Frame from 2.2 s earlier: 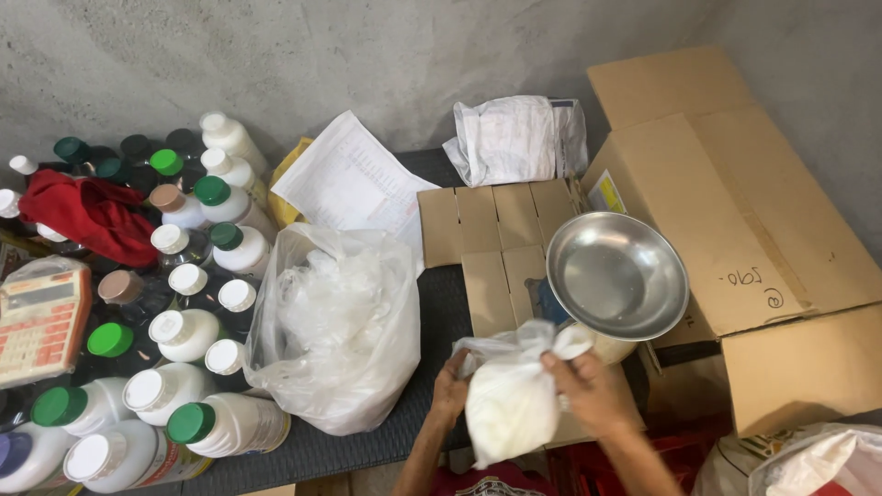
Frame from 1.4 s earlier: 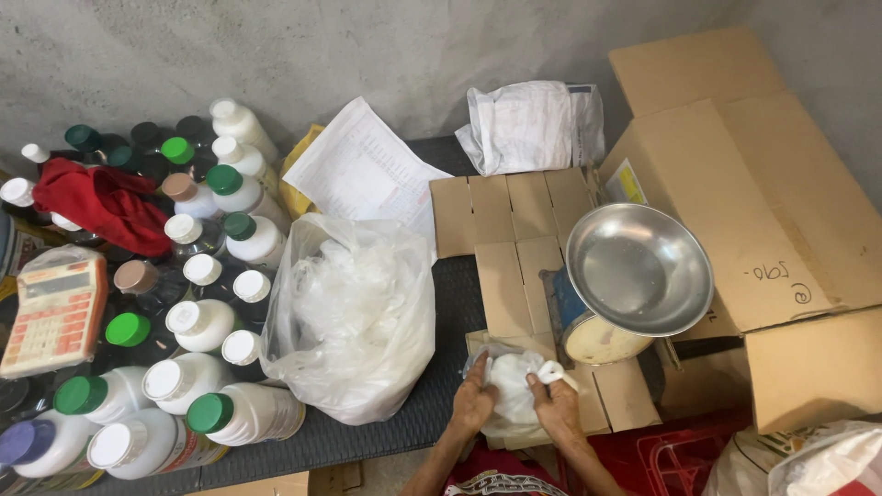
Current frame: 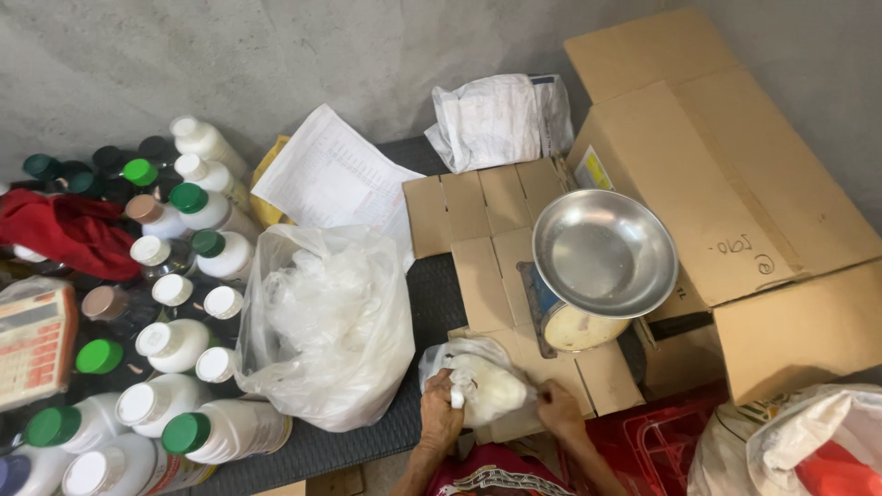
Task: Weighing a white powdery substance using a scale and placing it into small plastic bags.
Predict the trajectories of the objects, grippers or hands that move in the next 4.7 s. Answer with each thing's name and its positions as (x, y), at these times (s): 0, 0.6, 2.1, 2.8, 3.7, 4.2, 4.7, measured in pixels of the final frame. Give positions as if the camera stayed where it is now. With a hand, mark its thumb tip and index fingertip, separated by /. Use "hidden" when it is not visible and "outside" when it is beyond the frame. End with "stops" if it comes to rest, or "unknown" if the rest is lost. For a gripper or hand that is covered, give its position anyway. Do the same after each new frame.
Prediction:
small knotted plastic bag of white powder: (481, 384) (475, 383) (461, 285) (461, 175) (470, 181) stops
left hand: (457, 393)/(469, 382) (445, 374)/(434, 378) (456, 199)/(458, 196) (360, 185)/(370, 188) (331, 368)/(339, 366) (332, 357)/(342, 352) (275, 327)/(263, 316)
right hand: (533, 398)/(539, 389) (525, 400)/(517, 397) (485, 235)/(480, 225) (452, 202)/(444, 187) (353, 309)/(357, 309) (409, 307)/(395, 301) (422, 295)/(420, 279)

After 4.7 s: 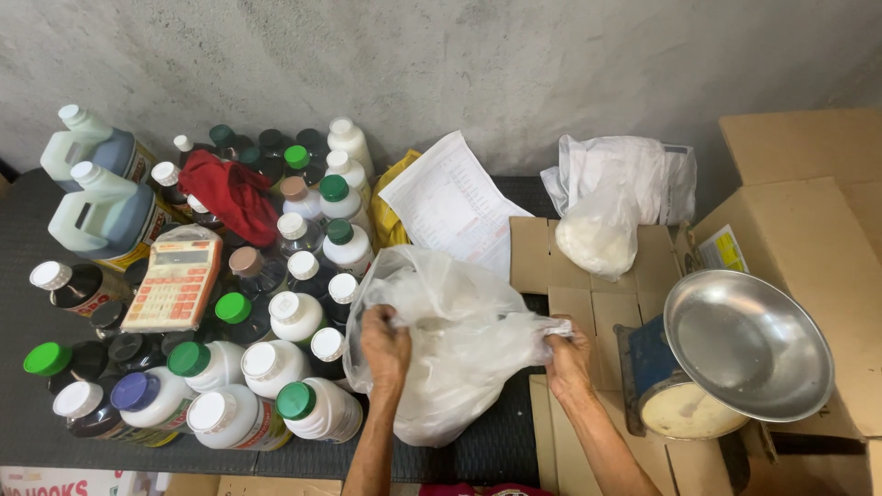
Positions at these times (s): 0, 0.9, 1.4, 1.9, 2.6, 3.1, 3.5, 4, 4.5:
small clear open plastic bag: hidden hidden hidden hidden (372, 297) (508, 339) (613, 424) (620, 466) (663, 488)
left hand: (401, 328)/(391, 315) (385, 321)/(389, 311) (384, 297)/(372, 282) (459, 375)/(457, 327) (353, 312)/(329, 295) (491, 335)/(486, 315) (565, 371)/(566, 373) (611, 427)/(616, 428) (624, 449)/(621, 447)
right hand: (542, 337)/(545, 321) (484, 330)/(477, 289) (523, 279)/(516, 282) (551, 277)/(542, 271) (470, 325)/(469, 297) (539, 357)/(542, 327) (682, 428)/(678, 421) (663, 473)/(649, 464) outside

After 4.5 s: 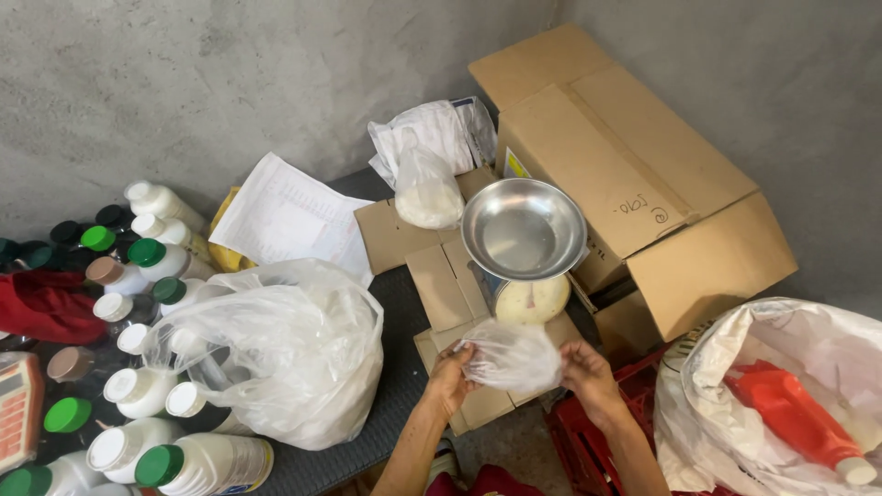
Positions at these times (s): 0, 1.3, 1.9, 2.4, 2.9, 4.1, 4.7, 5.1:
small clear open plastic bag: (513, 357) (536, 373) (542, 369) (574, 371) (583, 366) (580, 357) (535, 226) (537, 203)
left hand: (473, 343)/(475, 343) (480, 333)/(497, 333) (507, 365)/(500, 356) (533, 362)/(531, 339) (535, 368)/(538, 351) (533, 369)/(547, 360) (485, 228)/(488, 200) (481, 213)/(484, 186)
right hand: (563, 363)/(561, 356) (586, 373)/(567, 372) (606, 350)/(592, 349) (607, 395)/(613, 355) (633, 387)/(624, 356) (640, 368)/(632, 329) (595, 216)/(574, 178) (590, 213)/(583, 159)

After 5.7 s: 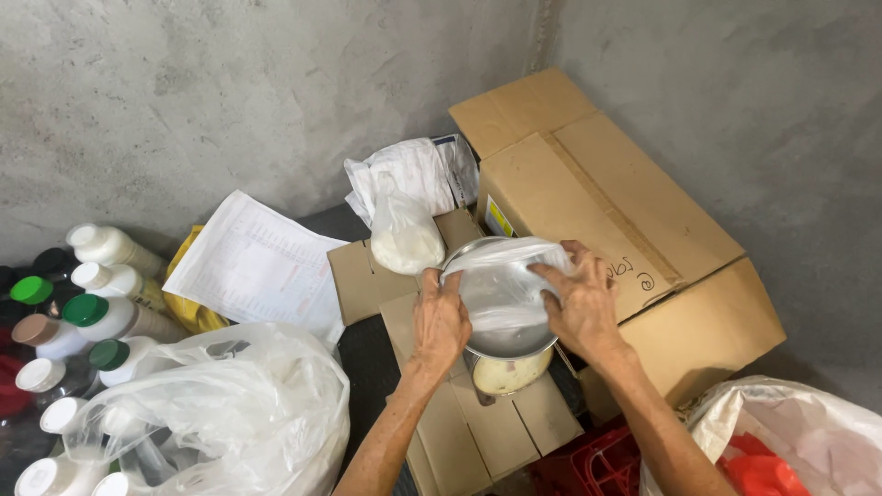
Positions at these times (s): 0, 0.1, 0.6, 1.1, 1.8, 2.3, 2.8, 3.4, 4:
small clear open plastic bag: (506, 285) (501, 285) (516, 301) (511, 295) (509, 293) (498, 300) stops
red plastic scoop with white cap: (761, 468) (761, 468) (761, 468) (761, 468) (761, 468) (761, 468) outside outside outside
left hand: (457, 308)/(461, 271) (462, 313)/(464, 273) (464, 325)/(479, 282) (476, 334)/(486, 288) (466, 306)/(480, 262) (608, 330)/(619, 313) (758, 473)/(723, 400) (735, 461)/(717, 415) (736, 454)/(721, 418)
right hand: (548, 302)/(531, 270) (538, 303)/(518, 279) (549, 306)/(538, 277) (534, 319)/(515, 292) (550, 340)/(526, 324) (737, 421)/(745, 393) outside/(844, 490) outside outside

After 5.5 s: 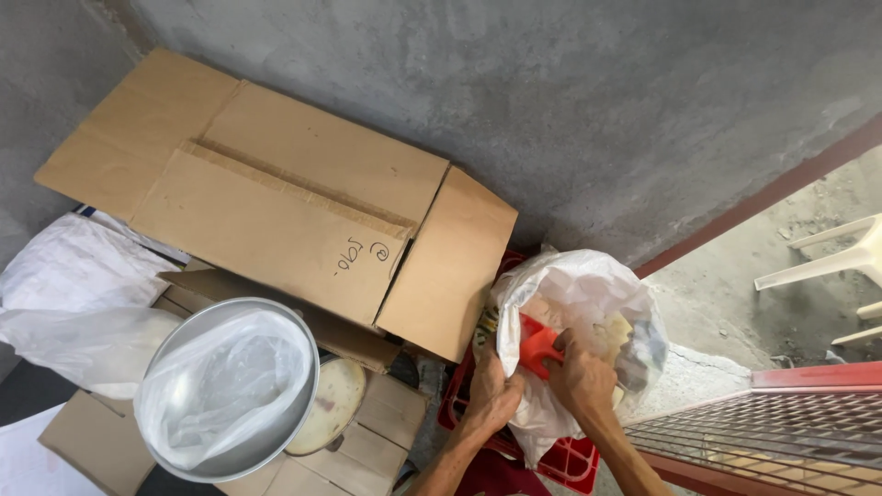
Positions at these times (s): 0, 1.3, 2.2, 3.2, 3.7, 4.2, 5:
red plastic scoop with white cap: (546, 347) (556, 337) (554, 321) (552, 337) (585, 362) (558, 319) (294, 364)
left hand: (512, 374)/(497, 327) (518, 344)/(512, 332) (503, 330)/(497, 307) (494, 311)/(474, 294) (493, 312)/(470, 290) (390, 395)/(387, 366) (146, 468)/(110, 474)
right hand: (543, 360)/(561, 345) (555, 344)/(574, 338) (552, 333)/(553, 324) (559, 350)/(575, 349) (603, 389)/(614, 384) (600, 357)/(616, 357) (305, 384)/(314, 366)

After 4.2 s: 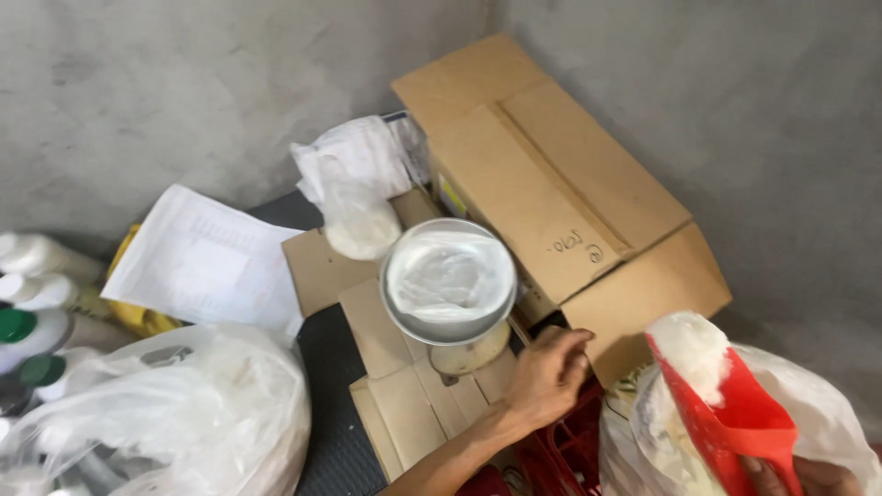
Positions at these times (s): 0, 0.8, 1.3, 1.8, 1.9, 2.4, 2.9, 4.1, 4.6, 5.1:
small clear open plastic bag: (446, 278) (430, 281) (429, 287) (427, 286) (429, 284) (428, 284) (429, 276) (428, 286) stops
red plastic scoop with white cap: (730, 413) (497, 296) (448, 275) (435, 264) (445, 265) (426, 274) (449, 267) (780, 473) (712, 451) (694, 433)
left hand: (582, 358)/(590, 336) (393, 297)/(371, 288) (385, 299)/(375, 285) (388, 300)/(376, 282) (388, 301)/(376, 282) (384, 296)/(374, 274) (387, 296)/(374, 272) (651, 436)/(613, 380) (635, 442)/(620, 395) (651, 432)/(625, 380)
right hand: (773, 472)/(791, 486) (518, 310)/(530, 302) (445, 283)/(443, 263) (436, 283)/(406, 267) (451, 278)/(420, 262) (442, 286)/(405, 268) (465, 288)/(438, 267) (733, 470)/(777, 475) (703, 456)/(735, 466) (678, 437)/(704, 435)

